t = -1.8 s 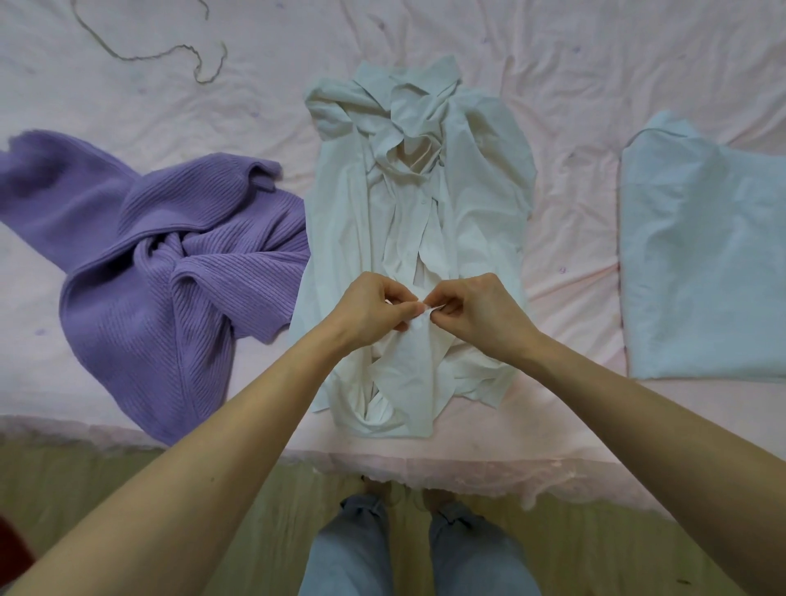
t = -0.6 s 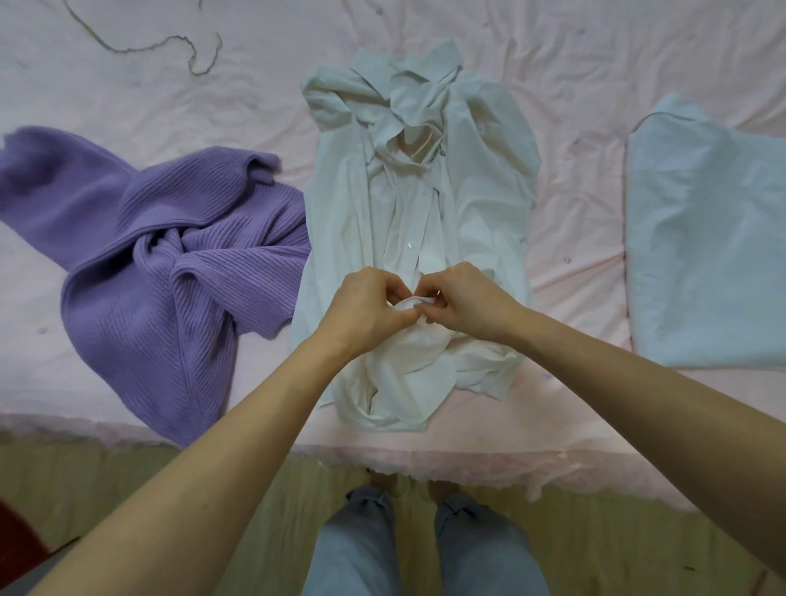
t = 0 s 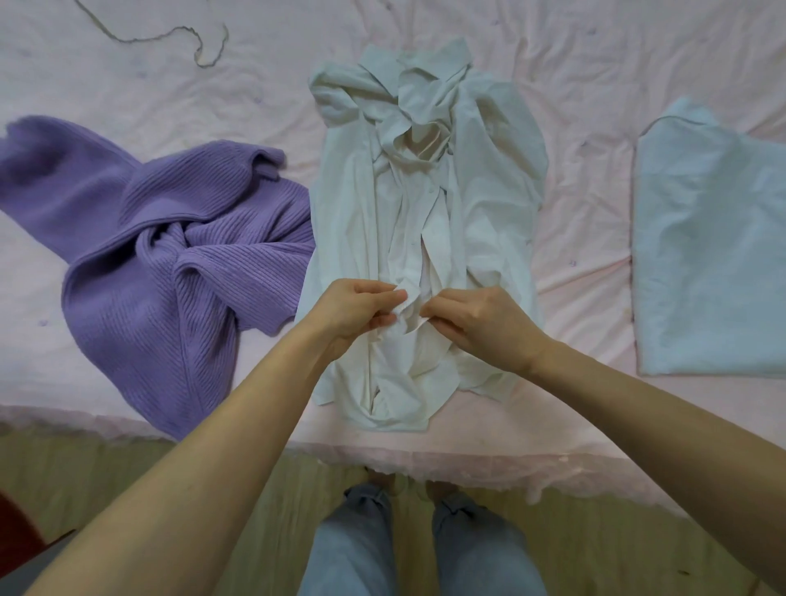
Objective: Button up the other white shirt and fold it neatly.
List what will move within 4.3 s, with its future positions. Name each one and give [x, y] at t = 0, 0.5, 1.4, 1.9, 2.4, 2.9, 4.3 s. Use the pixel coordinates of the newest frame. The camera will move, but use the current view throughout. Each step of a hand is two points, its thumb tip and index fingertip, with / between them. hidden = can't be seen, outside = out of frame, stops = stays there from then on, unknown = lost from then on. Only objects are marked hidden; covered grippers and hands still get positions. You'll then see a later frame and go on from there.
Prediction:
left hand: [404, 298]/[405, 298] [414, 300]/[412, 305] [410, 302]/[407, 318] [400, 311]/[410, 315] [395, 315]/[402, 325] [408, 315]/[415, 318] [408, 279]/[415, 277]
right hand: [430, 308]/[430, 317] [424, 301]/[421, 305] [418, 313]/[413, 307] [417, 313]/[415, 310] [417, 308]/[416, 317] [423, 310]/[423, 319] [413, 270]/[422, 262]

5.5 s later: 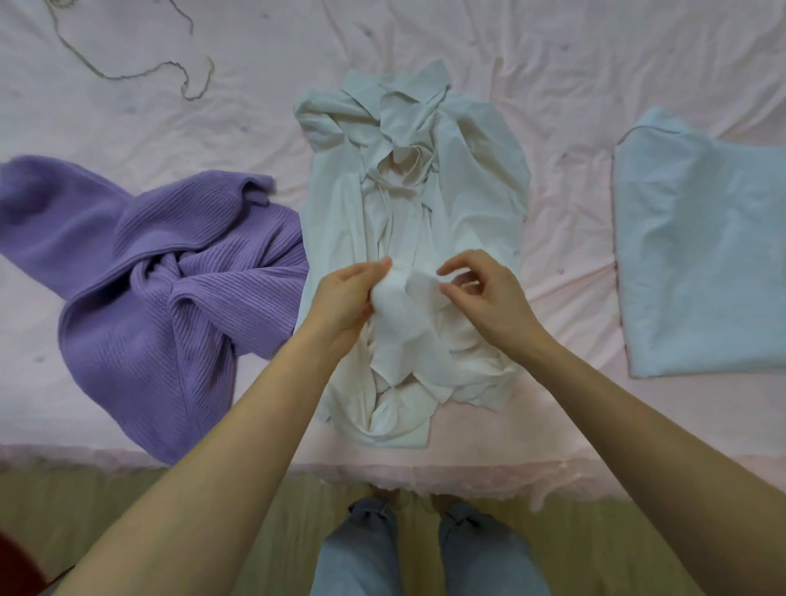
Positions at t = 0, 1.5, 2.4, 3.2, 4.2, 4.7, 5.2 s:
white long-sleeved button-up shirt: [411, 246] [518, 223] [517, 167] [195, 227] [436, 242] [472, 336] [481, 227]
left hand: [390, 264]/[396, 269] outside outside outside [132, 82]/[138, 81] [308, 403]/[292, 358] [334, 152]/[348, 152]
right hand: [441, 288]/[441, 278] [687, 168]/[655, 181] outside outside outside [733, 548]/[652, 399] [713, 171]/[735, 176]

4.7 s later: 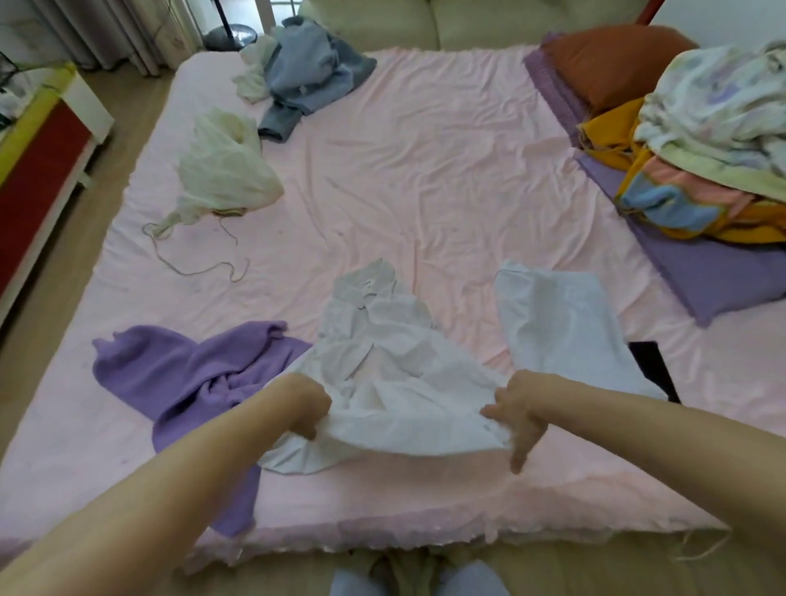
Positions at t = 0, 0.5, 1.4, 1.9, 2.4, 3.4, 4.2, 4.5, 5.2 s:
white long-sleeved button-up shirt: [393, 387] [389, 339] [386, 216] outside [377, 272] [387, 348] [407, 353] [413, 358] [403, 361]
left hand: [321, 427]/[311, 411] [327, 316]/[333, 315] [327, 137]/[340, 142] outside [322, 325]/[325, 324] [413, 439]/[420, 424] [487, 438]/[487, 440] [502, 468]/[514, 455] [318, 476]/[311, 457]
right hand: [511, 463]/[488, 411] [466, 310]/[472, 311] [442, 118]/[434, 125] outside [452, 310]/[442, 308] [478, 442]/[475, 422] [569, 433]/[560, 420] [572, 476]/[567, 461] [367, 474]/[364, 457]

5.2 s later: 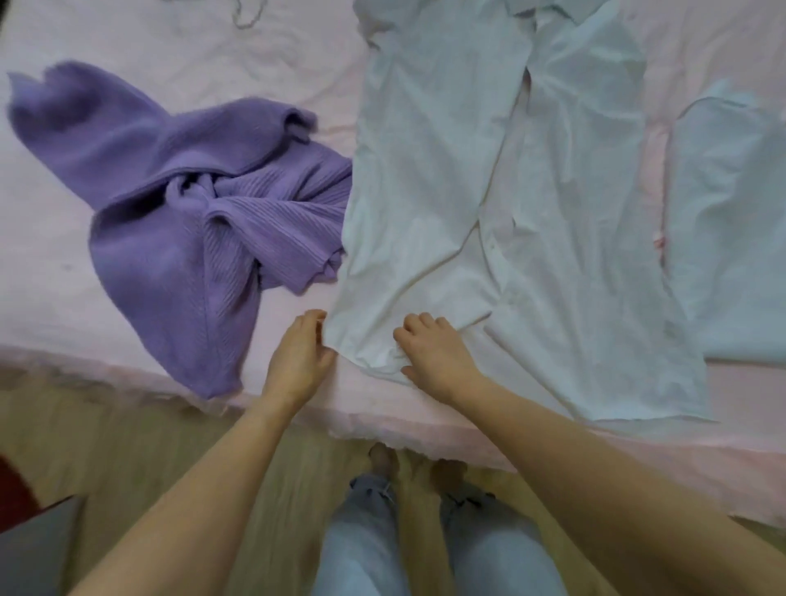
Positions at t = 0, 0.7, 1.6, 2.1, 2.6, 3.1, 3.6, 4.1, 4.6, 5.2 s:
white long-sleeved button-up shirt: [504, 215] [489, 214] [497, 247] [503, 249] [504, 251] [505, 248] [512, 239] [503, 244] [518, 253] [517, 247]
left hand: [335, 350]/[329, 323] [291, 348]/[302, 341] [379, 367]/[377, 364] [423, 400]/[427, 405] [389, 411]/[381, 421] [499, 319]/[490, 323] [497, 383]/[460, 402] [501, 393]/[517, 379] [576, 400]/[592, 390] [460, 420]/[471, 401]
right hand: [406, 365]/[405, 342] [449, 343]/[429, 342] [474, 406]/[462, 383] [451, 432]/[462, 376] [492, 463]/[493, 462] [594, 403]/[581, 397] [622, 430]/[609, 415] [670, 429]/[660, 410] [748, 440]/[742, 426] [519, 425]/[517, 401]

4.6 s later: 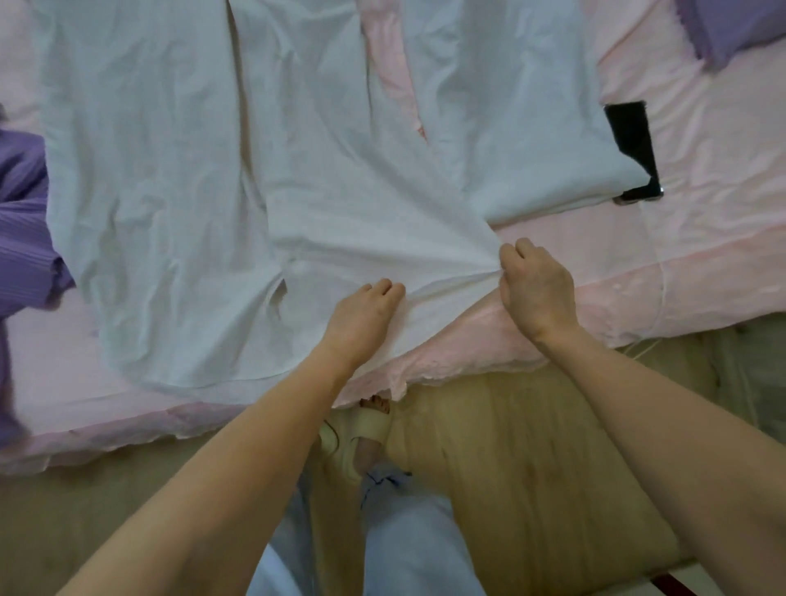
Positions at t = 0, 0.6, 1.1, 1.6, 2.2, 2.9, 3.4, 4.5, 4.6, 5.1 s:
white long-sleeved button-up shirt: [252, 184] [266, 180] [261, 188] [253, 169] [246, 152] [252, 152] [225, 145] [196, 141] [200, 131] [215, 119]
left hand: [377, 309]/[393, 295] [286, 373]/[288, 350] [320, 373]/[326, 376] [235, 248]/[242, 234] [169, 147]/[151, 114] [180, 170]/[148, 130] [99, 239]/[101, 240] [27, 210]/[29, 208] [33, 159]/[28, 151] [25, 73]/[15, 62]
right hand: [525, 286]/[513, 275] [345, 354]/[332, 332] [343, 328]/[342, 325] [313, 271]/[313, 273] [239, 102]/[231, 102] [263, 108]/[261, 106] [145, 225]/[138, 196] [101, 180]/[108, 174] [86, 133]/[88, 124] outside

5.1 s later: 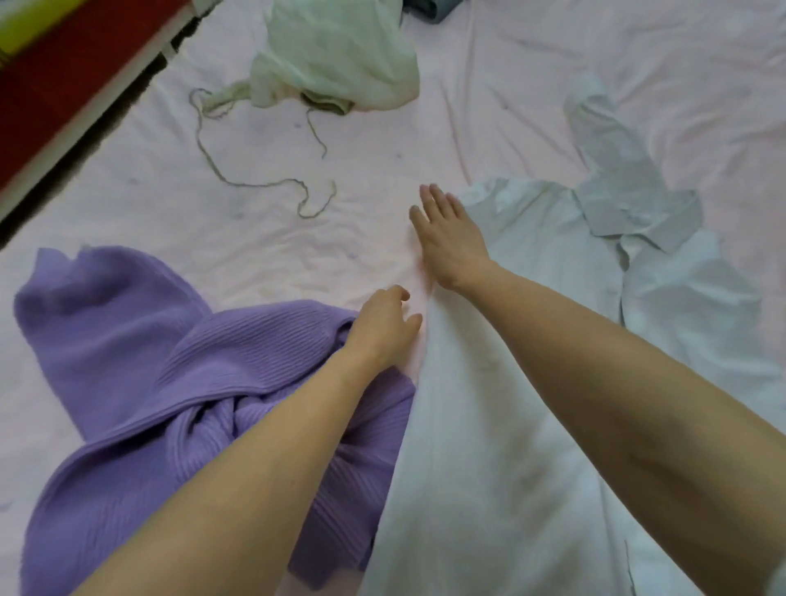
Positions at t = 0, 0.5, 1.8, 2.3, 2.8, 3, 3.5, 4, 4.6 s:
white long-sleeved button-up shirt: [565, 412] [575, 366] [590, 308] [498, 310] [445, 294] [401, 254] [367, 251] [358, 265] [359, 262]
left hand: [415, 311]/[403, 290] [410, 229]/[432, 181] [313, 242]/[299, 234] [199, 229]/[202, 259] [122, 296]/[116, 277] [30, 210]/[50, 216] outside outside/[8, 245] [5, 325]/[24, 302]
right hand: [439, 232]/[423, 200] [476, 243]/[475, 246] [344, 245]/[349, 224] [272, 255]/[273, 232] [187, 271]/[198, 239] [113, 219]/[107, 204] [124, 236]/[131, 225] [177, 275]/[168, 220] [121, 295]/[137, 304]

